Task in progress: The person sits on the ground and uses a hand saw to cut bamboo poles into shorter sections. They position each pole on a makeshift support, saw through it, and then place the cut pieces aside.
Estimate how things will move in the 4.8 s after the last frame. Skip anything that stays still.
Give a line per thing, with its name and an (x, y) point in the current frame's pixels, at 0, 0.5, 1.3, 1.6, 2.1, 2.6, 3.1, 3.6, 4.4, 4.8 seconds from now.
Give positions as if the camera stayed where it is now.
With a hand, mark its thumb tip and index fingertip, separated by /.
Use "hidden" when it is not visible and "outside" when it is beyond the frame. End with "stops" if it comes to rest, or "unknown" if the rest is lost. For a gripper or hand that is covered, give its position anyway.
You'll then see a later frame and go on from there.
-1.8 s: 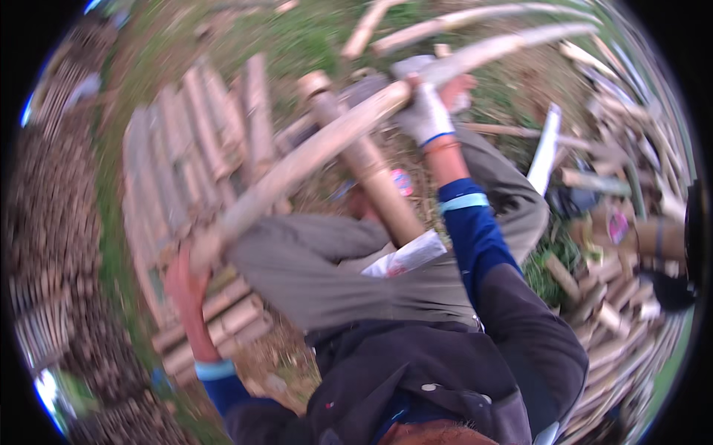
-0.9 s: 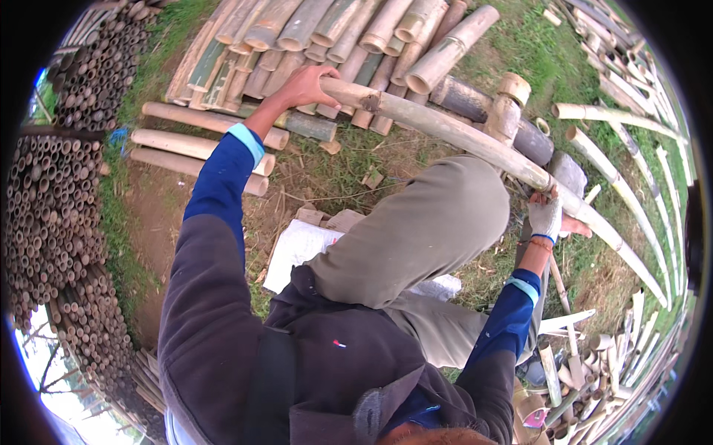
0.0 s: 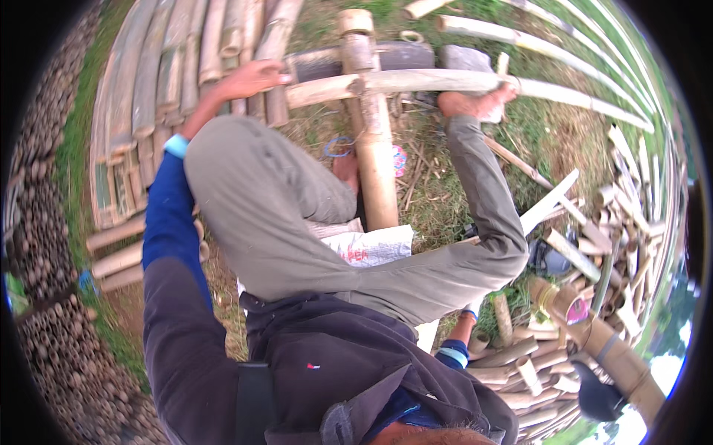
long bamboo pole: (474, 81) (478, 69) (468, 73) (455, 71) (465, 72) stops
hand saw with yellow and black handle: hidden hidden (409, 119) (348, 147) (354, 143) (321, 131) (290, 141) (254, 155) (253, 155) (263, 152)
thin bamboo measuring stick: (536, 177) (536, 177) (536, 177) (536, 177) (536, 177) (536, 177) (521, 152) (530, 106) (432, 72) (431, 70)
left hand: (285, 81)/(285, 67) (289, 108)/(288, 74) (308, 106)/(302, 83) (300, 110)/(297, 79) (280, 70)/(275, 67) (302, 112)/(286, 97) (270, 122)/(276, 128) (222, 134)/(223, 132) (223, 139)/(230, 137) (229, 133)/(238, 133)
right hand: (478, 267)/(478, 268) (465, 241)/(467, 242) (412, 206)/(424, 188) (362, 188)/(359, 186) (357, 211)/(370, 190) (378, 207)/(377, 187) (502, 129)/(496, 137) (528, 103)/(526, 103) (389, 67)/(390, 70) (395, 65)/(394, 66)

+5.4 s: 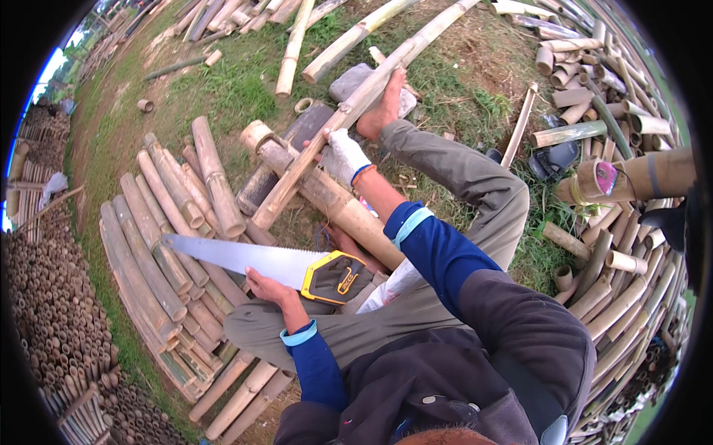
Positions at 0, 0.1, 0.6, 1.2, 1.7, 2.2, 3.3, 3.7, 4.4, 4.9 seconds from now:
thin bamboo measuring stick: (332, 125) (334, 125) (327, 128) (332, 121) (334, 123) (334, 122) (310, 150) (301, 157) (304, 153) (304, 150)
left hand: (245, 268)/(250, 262) (246, 267)/(252, 261) (249, 266)/(257, 260) (249, 265)/(255, 259) (251, 263)/(257, 257) (252, 262)/(259, 257) (252, 262)/(257, 257) (250, 264)/(257, 258) (256, 260)/(260, 255) (258, 257)/(258, 253)
right hand: (323, 128)/(323, 131) (327, 127)/(326, 129) (331, 120)/(331, 119) (332, 120)/(329, 120) (333, 123)/(330, 121) (335, 120)/(329, 124) (297, 166)/(303, 160) (295, 165)/(299, 158) (298, 158)/(304, 146) (300, 155)/(308, 148)

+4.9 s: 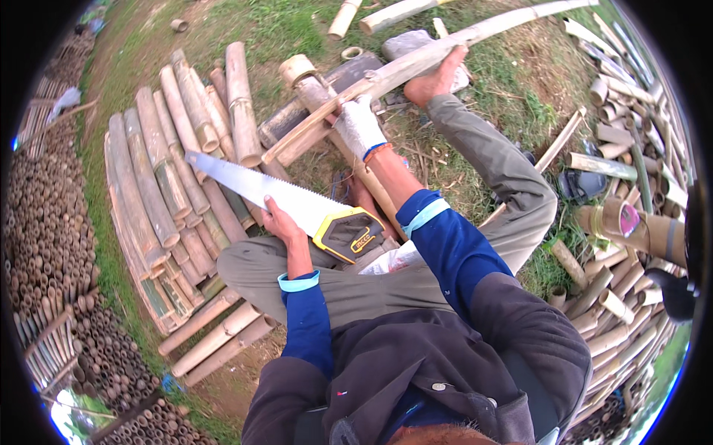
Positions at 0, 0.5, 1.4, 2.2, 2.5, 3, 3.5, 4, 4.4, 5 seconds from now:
thin bamboo measuring stick: (351, 93) (354, 91) (357, 88) (353, 90) (356, 88) (365, 81) (369, 77) (363, 70) stops
left hand: (268, 195)/(268, 190) (264, 196)/(265, 190) (266, 195)/(272, 190) (268, 173)/(261, 171) (269, 156)/(267, 154) (263, 157)/(265, 156) (260, 152)/(267, 157) (254, 145)/(258, 151) stops
right hand: (341, 99)/(350, 94) (337, 98)/(344, 93) (344, 97)/(343, 93) (343, 97)/(345, 92) (348, 92)/(347, 93) (352, 88)/(355, 92) (349, 85)/(353, 88) (340, 79)/(346, 86) stops

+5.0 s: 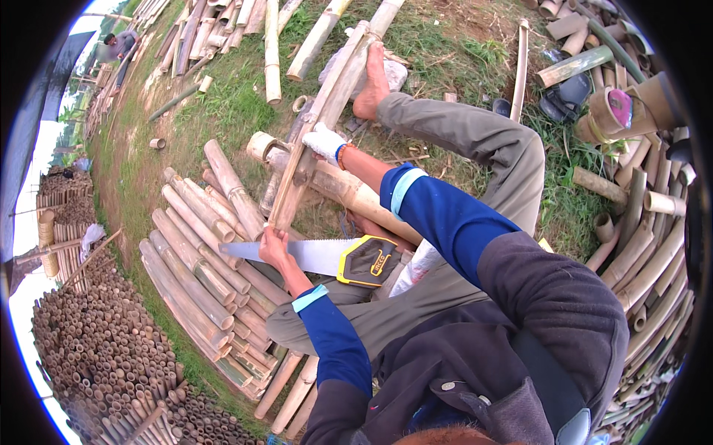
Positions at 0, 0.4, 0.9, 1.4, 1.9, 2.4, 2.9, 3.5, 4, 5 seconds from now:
long bamboo pole: (345, 85) (345, 85) (345, 85) (333, 100) (327, 109) (316, 135) (316, 135) (322, 121) (315, 131) (315, 106)
thin bamboo measuring stick: (313, 118) (310, 129) (330, 112) (476, 44) (370, 37) (369, 143) (378, 146) (375, 137) (357, 151) (313, 141)
left hand: (264, 223)/(270, 226) (268, 221)/(276, 223) (272, 224)/(273, 224) (298, 215)/(279, 211) (300, 210)/(283, 213) (286, 252)/(279, 261) (287, 234)/(273, 245) (283, 193)/(291, 200) (300, 204)/(286, 212) (300, 194)/(287, 187)
right hand: (299, 137)/(308, 136) (305, 135)/(311, 133) (326, 125)/(326, 120) (464, 47)/(471, 37) (410, 65)/(392, 36) (405, 149)/(376, 133) (402, 151)/(368, 136) (419, 148)/(387, 127) (380, 156)/(355, 140) (338, 116)/(319, 115)

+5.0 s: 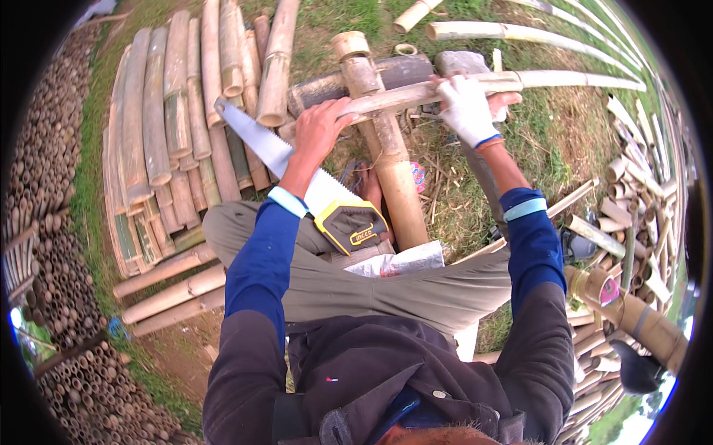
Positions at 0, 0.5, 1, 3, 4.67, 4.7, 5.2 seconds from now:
long bamboo pole: (474, 85) (489, 89) (464, 95) (448, 98) (423, 97) (428, 97) (417, 100)
hand saw with yellow and black handle: (306, 181) (306, 181) (310, 179) (415, 227) (456, 261) (461, 260) (513, 171)
thin bamboo measuring stick: (412, 91) (432, 90) (397, 87) (361, 93) (338, 103) (340, 101) (306, 112)
left hand: (354, 116)/(347, 99) (348, 129)/(343, 99) (313, 140)/(306, 116) (353, 102)/(353, 89) (303, 133)/(309, 110) (296, 136)/(302, 113) (236, 162)/(238, 139)
right hand: (447, 97)/(436, 80) (434, 96)/(420, 82) (349, 236)/(345, 215) (489, 272)/(487, 255) (513, 315)/(521, 298) (520, 320)/(529, 302) (547, 260)/(559, 243)

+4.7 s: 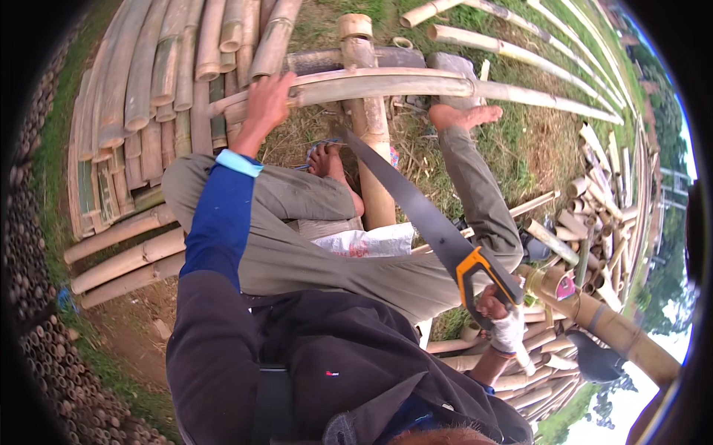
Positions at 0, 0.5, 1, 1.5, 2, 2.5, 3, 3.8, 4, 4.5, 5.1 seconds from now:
long bamboo pole: (429, 86) (401, 86) (418, 85) (429, 87) (429, 85) (427, 89) (430, 86) (422, 86) (420, 87) (416, 86) (413, 86)
hand saw with yellow and black handle: (440, 234) (491, 162) (447, 129) (434, 136) (434, 142) (376, 137) (390, 151) (392, 139) (395, 187) (385, 181) (390, 198)
thin bamboo measuring stick: (338, 75) (300, 78) (295, 80) (305, 77) (303, 81) (259, 95) (254, 92) (254, 93) (253, 95) (248, 97) (216, 111)
left hand: (286, 99)/(298, 78) (220, 115)/(228, 91) (230, 118)/(234, 88) (316, 104)/(317, 65) (344, 99)/(362, 65) (289, 115)/(301, 79) (325, 103)/(330, 74) (326, 101)/(330, 78) (328, 103)/(330, 79) (329, 102)/(331, 80) (312, 112)/(311, 81)
right hand: (488, 298)/(495, 284) (516, 245)/(526, 233) (447, 177)/(462, 158) (433, 183)/(446, 163) (429, 190)/(442, 167) (380, 231)/(395, 187) (390, 213)/(404, 184) (390, 198)/(404, 167) (396, 245)/(412, 210) (389, 223)/(400, 198) (392, 251)/(407, 220)

